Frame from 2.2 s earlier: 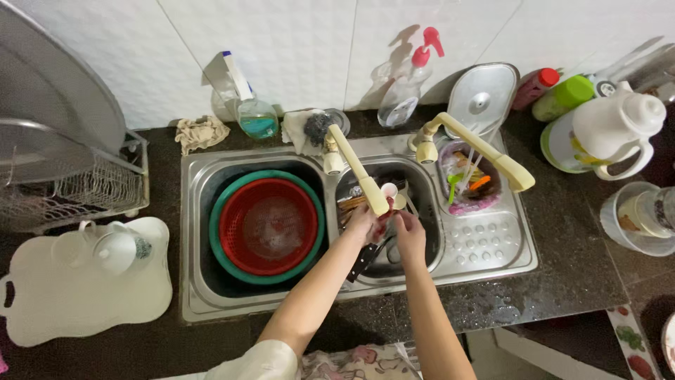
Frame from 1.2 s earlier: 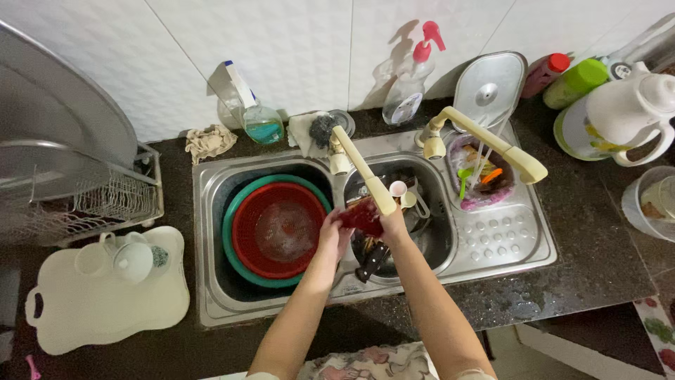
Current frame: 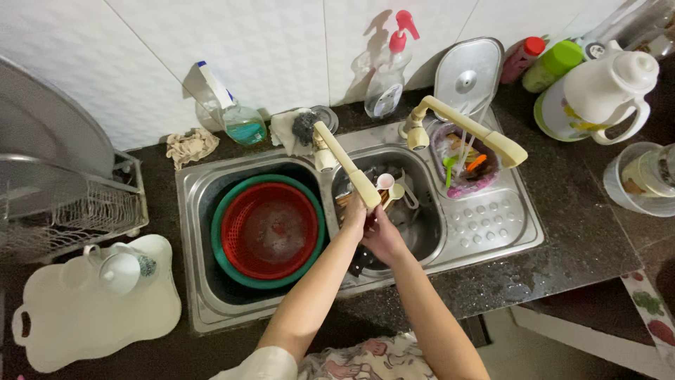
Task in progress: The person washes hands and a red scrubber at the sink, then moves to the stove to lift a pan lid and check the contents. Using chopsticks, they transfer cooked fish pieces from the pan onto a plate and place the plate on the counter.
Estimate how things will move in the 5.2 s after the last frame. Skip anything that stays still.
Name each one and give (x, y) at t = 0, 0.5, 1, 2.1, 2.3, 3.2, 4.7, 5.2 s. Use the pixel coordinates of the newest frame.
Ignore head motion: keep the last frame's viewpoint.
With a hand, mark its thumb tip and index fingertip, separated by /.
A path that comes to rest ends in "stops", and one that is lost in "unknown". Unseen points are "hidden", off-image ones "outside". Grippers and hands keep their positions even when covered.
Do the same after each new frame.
red scrubber: (370, 218) (359, 210) (355, 212) (374, 215) (374, 210) (347, 194) (316, 198) (269, 233)
left hand: (363, 184)/(371, 199) (325, 197)/(335, 191) (336, 202)/(354, 198) (363, 184)/(372, 190) (362, 193)/(372, 196) (336, 206)/(376, 202) (313, 192)/(314, 190) (258, 221)/(253, 223)
right hand: (381, 206)/(365, 205) (366, 193)/(356, 187) (359, 197)/(351, 197) (381, 211)/(385, 197) (368, 206)/(368, 198) (355, 188)/(351, 184) (378, 210)/(376, 210) (363, 191)/(356, 189)

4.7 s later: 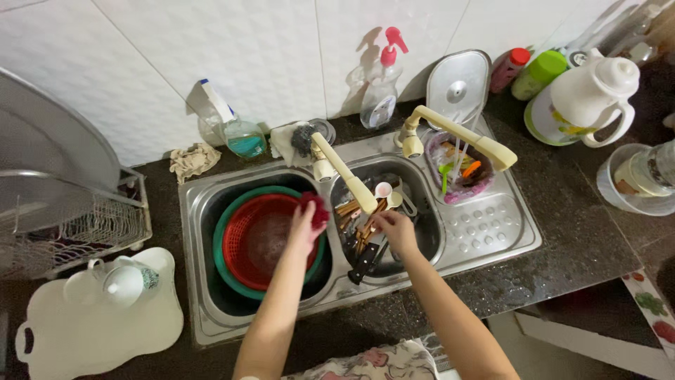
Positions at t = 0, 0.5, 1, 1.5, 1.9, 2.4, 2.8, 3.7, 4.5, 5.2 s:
red scrubber: (314, 209) (269, 246) (286, 253) (336, 220) (341, 220) (346, 221) (344, 228) (357, 222) (345, 208) (355, 221)
left hand: (311, 203)/(312, 202) (257, 234)/(252, 237) (288, 240)/(294, 241) (341, 222)/(326, 206) (367, 203)/(361, 209) (327, 214)/(341, 211) (328, 223)/(339, 213) (349, 207)/(345, 196) (320, 225)/(326, 217) (328, 211)/(342, 214)
right hand: (376, 218)/(374, 219) (360, 200)/(353, 199) (352, 217)/(353, 207) (347, 198)/(347, 197) (368, 216)/(360, 213) (355, 206)/(352, 204) (345, 206)/(343, 210) (371, 227)/(364, 210) (345, 190)/(342, 197) (349, 192)/(348, 205)

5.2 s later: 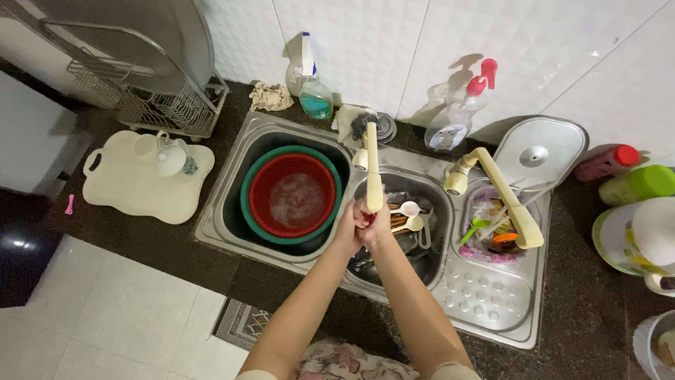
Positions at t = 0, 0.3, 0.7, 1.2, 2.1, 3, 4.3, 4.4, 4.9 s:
red scrubber: (368, 218) (365, 199) (374, 220) (358, 213) (363, 213) (387, 208) (392, 217) (389, 216) (390, 233)
left hand: (350, 197)/(361, 207) (363, 197)/(373, 194) (359, 194)/(372, 199) (344, 202)/(354, 199) (352, 191)/(371, 199) (372, 199)/(381, 203) (381, 202)/(383, 207) (382, 211)/(380, 203) (382, 209)/(385, 212)
right hand: (376, 189)/(369, 201) (373, 196)/(366, 198) (379, 211)/(379, 215) (369, 197)/(364, 194) (362, 219)/(368, 207) (380, 211)/(384, 197) (379, 230)/(370, 227) (395, 237)/(384, 232) (417, 262)/(402, 262)

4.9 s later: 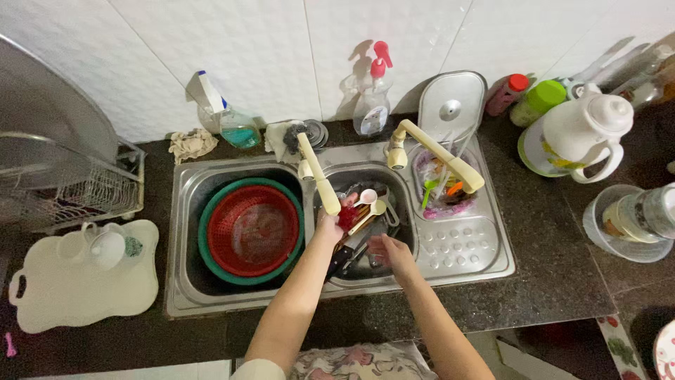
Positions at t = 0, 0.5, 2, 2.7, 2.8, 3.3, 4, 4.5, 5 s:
red scrubber: (347, 217) (341, 215) (314, 125) stops
left hand: (338, 198)/(341, 201) (341, 197)/(346, 204) (330, 205)/(340, 205) (321, 192)/(338, 192) (313, 187)/(328, 188) (329, 169)/(343, 174) (324, 199)/(328, 205) (294, 185)/(309, 178) (296, 169)/(306, 170)
right hand: (385, 235)/(373, 240) (391, 238)/(379, 241) (312, 172)/(314, 181) (288, 185)/(294, 200) (295, 182)/(293, 197) (321, 217)/(310, 215) (327, 196)/(324, 197) (317, 174)/(309, 171) (329, 190)/(325, 190)

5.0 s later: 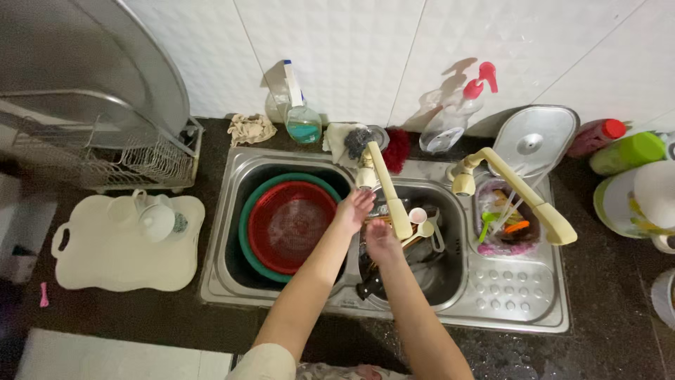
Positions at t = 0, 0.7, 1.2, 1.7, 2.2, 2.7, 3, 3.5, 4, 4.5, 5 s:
cream tap knob: (366, 179) (374, 186) (399, 212) (399, 212) (399, 212) (399, 212) (399, 212) (399, 212) (399, 212) (399, 212) hidden
left hand: (355, 187)/(364, 189) (379, 191)/(364, 189) (420, 274)/(427, 262) (355, 272)/(365, 252) (311, 303)/(329, 259) (370, 311)/(384, 278) (351, 319)/(379, 294) (362, 293)/(378, 267) (351, 273)/(366, 247) outside/(344, 370) (451, 341)/(455, 314)
right hand: (385, 215)/(382, 215) (400, 246)/(388, 237) (425, 244)/(414, 248) (466, 276)/(468, 265) (538, 343)/(510, 273) (427, 297)/(433, 281) (545, 338)/(512, 296) (419, 309)/(419, 283) (419, 270)/(426, 253) outside (521, 318)/(541, 307)

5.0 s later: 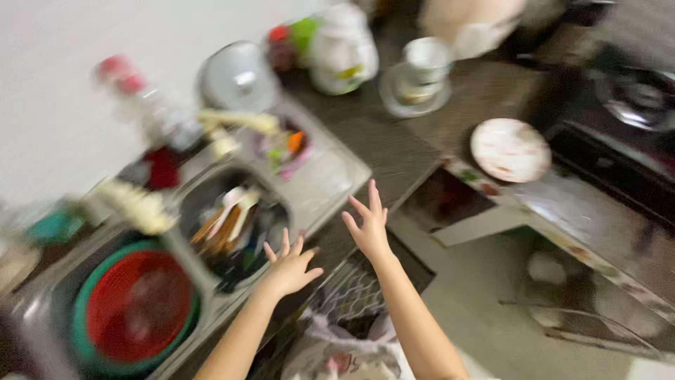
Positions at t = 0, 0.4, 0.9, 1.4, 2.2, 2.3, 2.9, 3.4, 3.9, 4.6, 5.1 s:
steel pan lid with black knob: hidden outside outside outside outside outside outside outside outside outside (656, 152)
left hand: (321, 276)/(316, 255) (466, 231)/(464, 215) (606, 231)/(614, 213) outside outside outside outside outside (674, 274)/outside (626, 202)/(624, 193) (575, 184)/(573, 177)
right hand: (345, 219)/(351, 201) (554, 232)/(554, 224) outside outside outside outside outside outside outside (664, 169)/outside (614, 150)/(646, 136)

